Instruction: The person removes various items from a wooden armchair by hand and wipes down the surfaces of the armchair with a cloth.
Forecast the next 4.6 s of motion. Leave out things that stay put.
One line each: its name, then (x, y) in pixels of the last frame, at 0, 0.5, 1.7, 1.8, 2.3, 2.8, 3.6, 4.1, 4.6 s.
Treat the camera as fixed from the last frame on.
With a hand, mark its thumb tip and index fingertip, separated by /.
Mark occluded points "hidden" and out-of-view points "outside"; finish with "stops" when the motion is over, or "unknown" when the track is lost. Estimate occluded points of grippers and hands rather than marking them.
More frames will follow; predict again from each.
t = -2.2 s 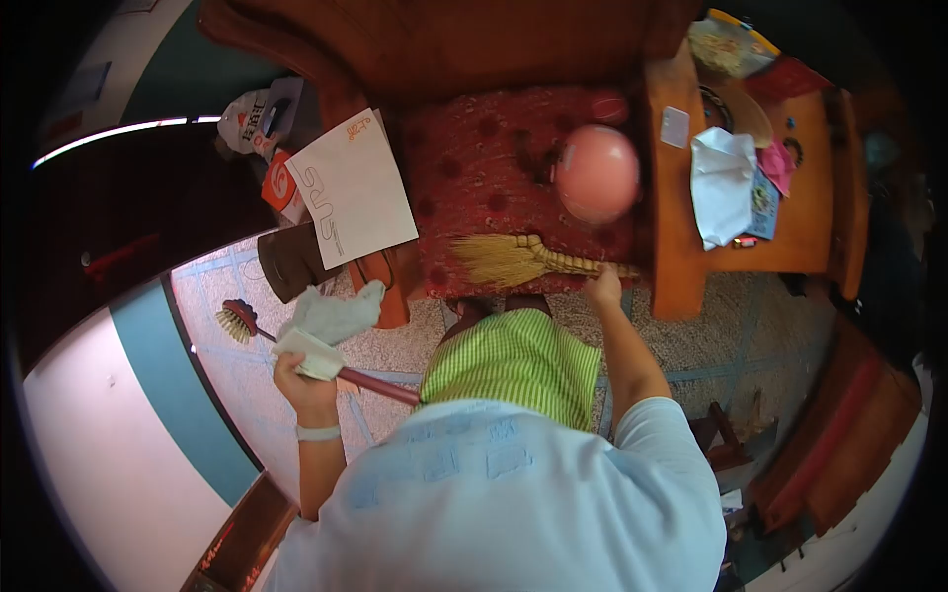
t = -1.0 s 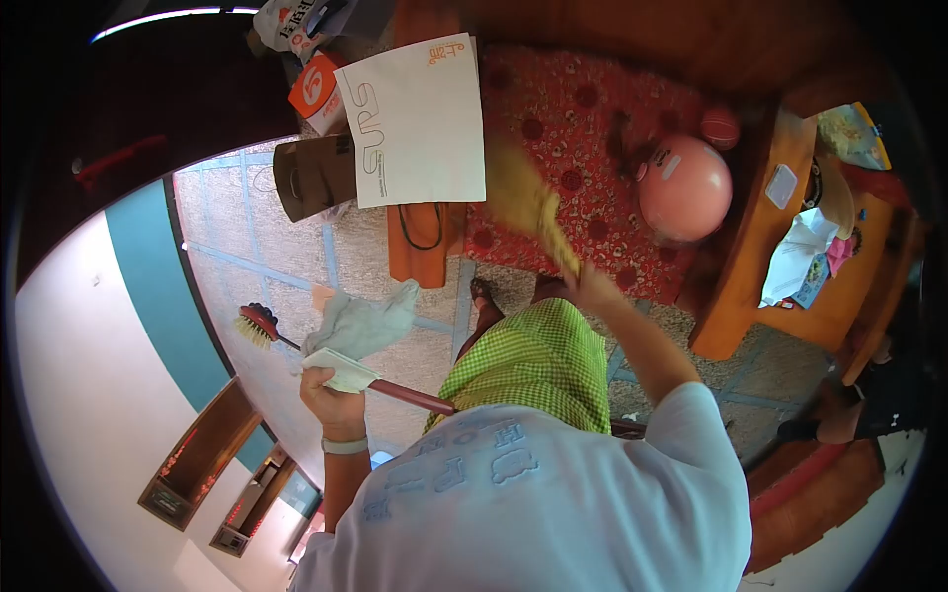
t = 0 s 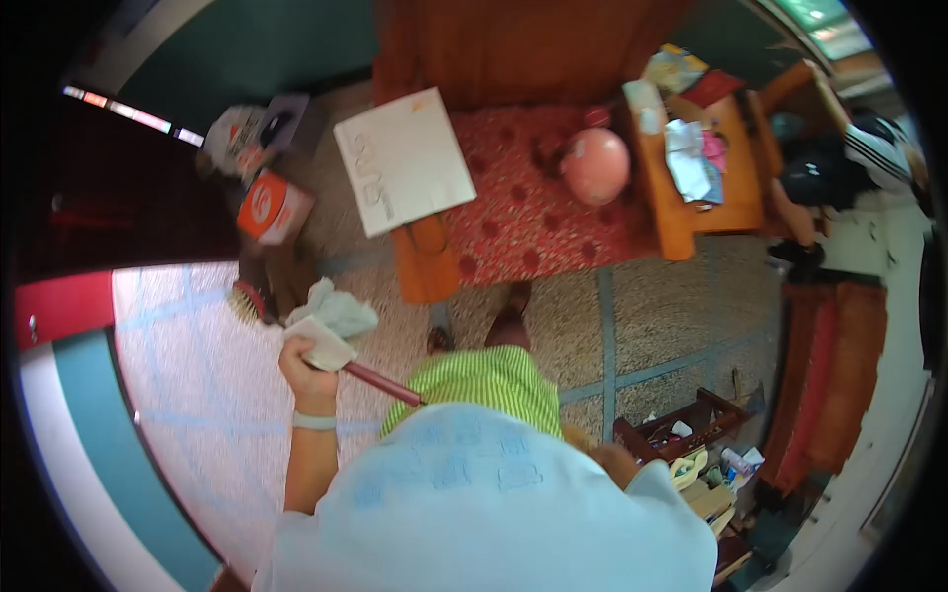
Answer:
straw hand broom: (581, 441) (585, 415) (467, 368) (438, 422) (632, 311) (562, 340) (592, 338) (589, 346) (588, 322)
long red-handled brush: (345, 364) (391, 382) (316, 445) (321, 434) (341, 384) (420, 322) (416, 255) (417, 264) (396, 264)
pale grey cleaning cloth: (339, 309) (404, 331) (305, 405) (308, 392) (332, 330) (431, 258) (436, 215) (440, 222) (417, 227)
folded cream tissue: (321, 343) (368, 347) (285, 428) (289, 414) (307, 361) (385, 285) (395, 210) (399, 216) (376, 224)
left hand: (311, 328)/(309, 308) (351, 342)/(359, 306) (270, 428)/(270, 393) (274, 415)/(276, 380) (290, 359)/(296, 317) (365, 280)/(367, 242) (382, 198)/(393, 175) (389, 204)/(401, 182) (364, 212)/(379, 187)
right hand: (584, 409)/(592, 417) (560, 439)/(560, 431) (488, 382)/(487, 371) (478, 412)/(478, 395) (609, 332)/(615, 318) (568, 340)/(561, 327) (576, 371)/(580, 354) (575, 372)/(575, 357) (572, 353)/(574, 335)

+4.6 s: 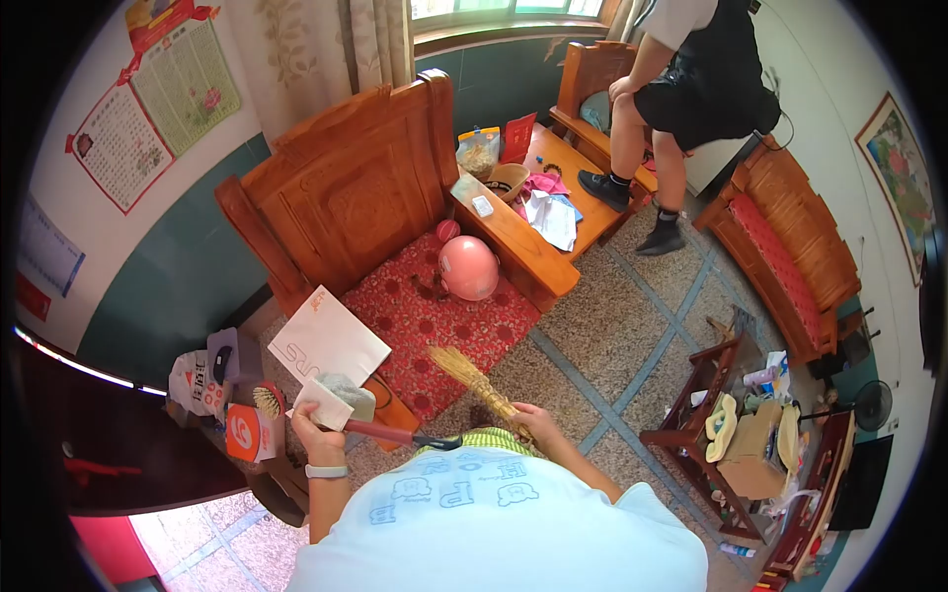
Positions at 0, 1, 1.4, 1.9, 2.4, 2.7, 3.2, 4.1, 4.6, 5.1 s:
straw hand broom: (478, 383) (469, 372) (494, 337) (454, 349) stops
long red-handled brush: (351, 425) (324, 471) (308, 463) (304, 459) (326, 467) (320, 443) (320, 429) (323, 415) (323, 394) (337, 361)
pale grey cleaning cloth: (350, 395) (317, 441) (298, 433) (281, 432) (305, 449) (293, 427) (296, 415) (301, 400) (308, 374) (326, 345)
folded cream tissue: (324, 406) (296, 452) (282, 449) (276, 458) (298, 477) (292, 452) (293, 440) (296, 422) (294, 394) (312, 356)
white paper bag with lettering: (327, 340) (327, 340) (327, 340) (327, 340) (329, 346) (372, 265) (339, 268) (338, 251) (350, 268) (350, 268)
left hand: (312, 400)/(314, 383) (285, 450)/(285, 435) (270, 449)/(270, 431) (262, 456)/(259, 437) (285, 475)/(283, 467) (277, 454)/(275, 442) (281, 442)/(275, 435) (281, 422)/(281, 416) (283, 388)/(280, 387) (300, 349)/(300, 350)
right hand: (512, 414)/(510, 403) (476, 400)/(481, 391) (468, 355)/(466, 357) (413, 358)/(420, 363) (368, 335)/(368, 333) (411, 247)/(406, 246) (356, 237)/(351, 237) (343, 276)/(336, 273) (400, 309)/(400, 311) (489, 252)/(490, 264)

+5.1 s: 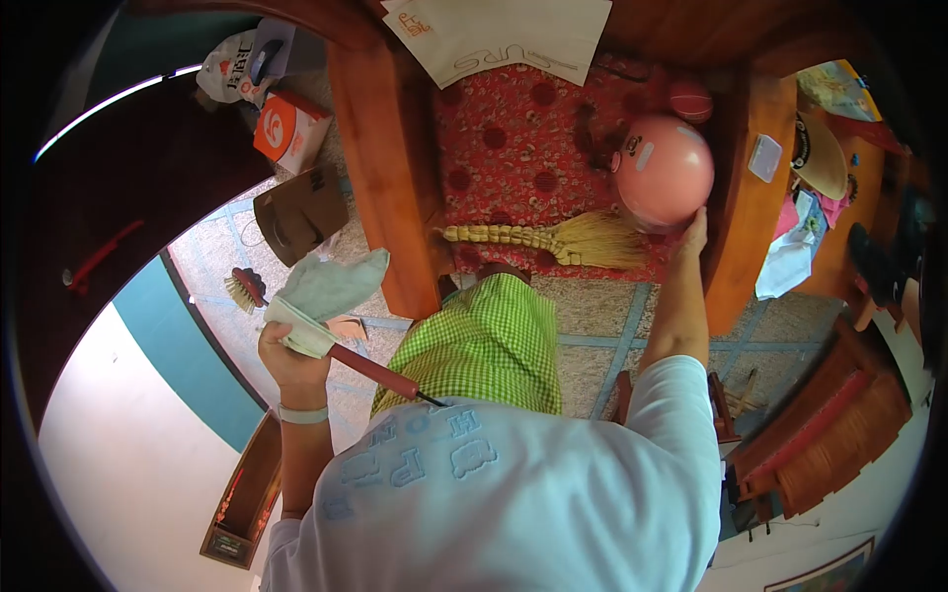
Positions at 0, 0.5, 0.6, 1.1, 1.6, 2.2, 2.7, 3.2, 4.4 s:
straw hand broom: (550, 238) (550, 238) (550, 238) (550, 238) (544, 224) (475, 259) (525, 373) (517, 252) (517, 252)
long red-handled brush: (336, 352) (346, 346) (345, 346) (343, 351) (332, 373) (289, 383) (297, 369) (299, 410) (590, 476)
pale grey cleaning cloth: (333, 284) (348, 268) (342, 268) (341, 279) (323, 315) (276, 352) (284, 347) (292, 390) (627, 462)
folded cream tissue: (301, 329) (309, 319) (306, 321) (307, 329) (301, 356) (263, 366) (273, 353) (274, 392) (608, 471)
pink helmet: (662, 172) (590, 98) stops
left hand: (283, 320)/(290, 284) (295, 310)/(297, 269) (291, 313)/(292, 272) (293, 325)/(294, 286) (286, 354)/(286, 321) (249, 367)/(249, 339) (261, 355)/(265, 335) (266, 392)/(270, 374) (614, 477)/(617, 464)
right hand: (705, 201)/(691, 198) (602, 132)/(581, 142) (596, 129)/(574, 140) (555, 232)/(549, 240) (530, 209)/(522, 214) (455, 332)/(470, 322) (488, 411)/(492, 409) (377, 397)/(397, 367) (641, 471)/(646, 456)

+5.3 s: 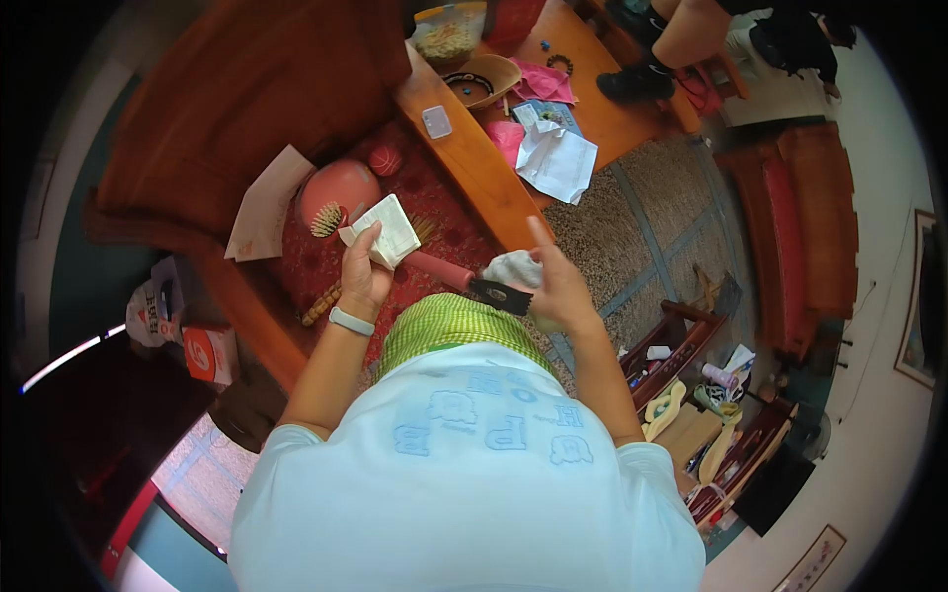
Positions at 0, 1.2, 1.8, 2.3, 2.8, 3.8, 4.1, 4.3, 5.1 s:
long red-handled brush: (415, 259) (652, 360) (662, 294) (653, 275) (657, 267) (629, 306) (650, 301) (636, 299) (572, 293)
pale grey cleaning cloth: (512, 271) (644, 387) (657, 302) (648, 286) (657, 281) (635, 341) (617, 344) (603, 346) (531, 357)
folded cream tissue: (385, 231) (595, 246) (549, 142) (556, 156) (565, 172) (485, 319) (470, 313) (466, 318) hidden
creased white printed sheet: (557, 160) (557, 160) (557, 160) (574, 152) (598, 189) (500, 292) (544, 310) (538, 334) (489, 294)
left hand: (377, 219)/(381, 208) (602, 231)/(596, 236) (549, 129)/(545, 131) (553, 133)/(546, 128) (566, 156)/(563, 160) (479, 302)/(487, 283) (448, 301)/(444, 286) (460, 302)/(451, 290) (468, 321)/(495, 297)
right hand: (512, 282)/(538, 223) (678, 380)/(670, 374) (693, 307)/(683, 307) (685, 284)/(675, 287) (690, 272)/(681, 272) (662, 315)/(654, 314) (608, 309)/(602, 309) (572, 310)/(567, 311) (508, 313)/(526, 314)

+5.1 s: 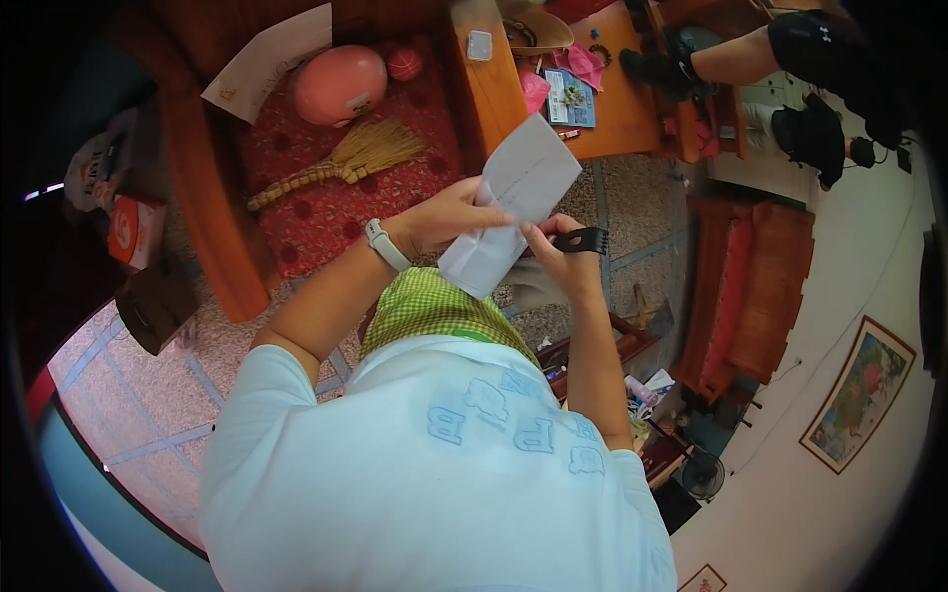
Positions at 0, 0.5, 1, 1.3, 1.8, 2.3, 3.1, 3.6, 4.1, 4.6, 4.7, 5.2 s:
long red-handled brush: (575, 240) (558, 215) (510, 218) (438, 177) (328, 46) (317, 46) stops
pale grey cleaning cloth: (533, 284) (575, 264) (524, 265) (470, 265) (515, 283) (502, 264) (521, 279) (544, 297) (551, 295) (543, 323) (529, 323) (552, 395)
folded cream tissue: hidden hidden hidden hidden hidden hidden hidden (578, 205) (514, 174) (543, 207) (548, 221) (543, 304)
creased white printed sheet: (510, 203) (340, 184) (399, 226) (393, 190) (293, 67) (375, 193) (528, 181) (586, 220) (546, 195) (565, 233) (572, 244) (557, 324)
left hand: (506, 208)/(529, 200) (341, 172)/(352, 167) (393, 179)/(420, 195) (393, 169)/(416, 173) (282, 60)/(300, 56) (360, 174)/(366, 170) (554, 194)/(549, 182) (579, 234)/(567, 193) (514, 174)/(517, 165) (541, 216)/(548, 205) (546, 230)/(552, 218) (538, 310)/(544, 300)
right hand: (526, 227)/(539, 237) (643, 228)/(616, 232) (603, 227)/(573, 228) (519, 221)/(506, 214) (539, 250)/(538, 246) (537, 237)/(534, 231) (517, 242)/(556, 196) (579, 261)/(578, 236) (580, 262)/(574, 253) (568, 277)/(546, 269) (567, 286)/(553, 271) (575, 369)/(574, 360)

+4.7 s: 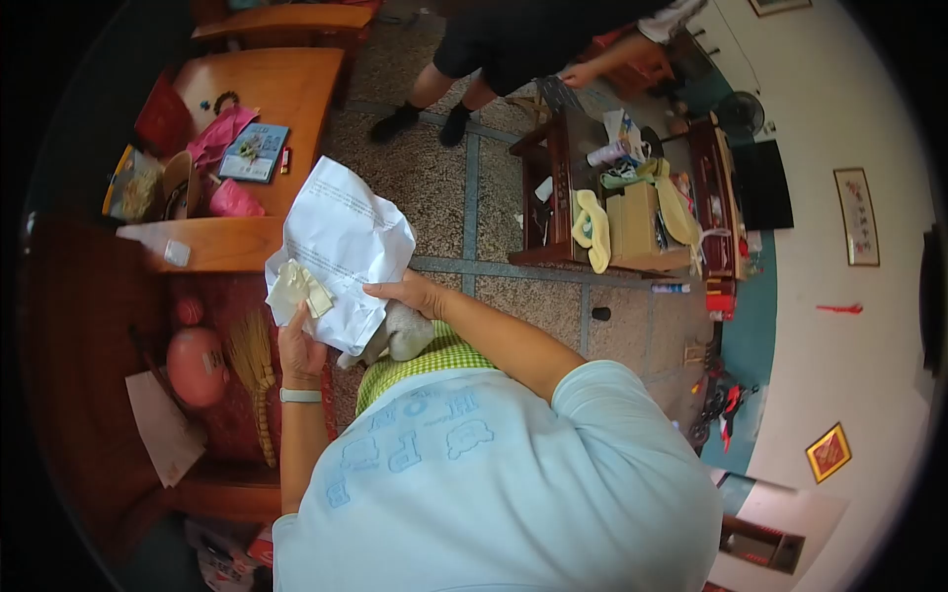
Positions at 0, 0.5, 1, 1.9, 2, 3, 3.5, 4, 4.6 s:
pale grey cleaning cloth: (398, 334) (511, 312) (576, 306) (436, 278) (386, 273) (277, 292) (258, 349) (252, 350) (254, 330)
folded cream tissue: (299, 290) (412, 280) (520, 252) hidden hidden hidden hidden hidden hidden
creased white printed sheet: (342, 252) (441, 275) (539, 257) hidden hidden hidden hidden hidden hidden
left hand: (303, 299)/(302, 278) (414, 290)/(410, 275) (520, 248)/(513, 237) (347, 341)/(348, 336) (317, 373)/(321, 367) (315, 437)/(316, 431) (274, 494)/(273, 486) (265, 480)/(267, 471) (266, 455)/(270, 448)
right hand: (370, 287)/(363, 281) (493, 278)/(483, 274) (574, 281)/(569, 264) (448, 257)/(435, 266) (401, 250)/(388, 262) (248, 277)/(252, 300) (232, 334)/(236, 351) (236, 327)/(231, 341) (243, 318)/(243, 312)

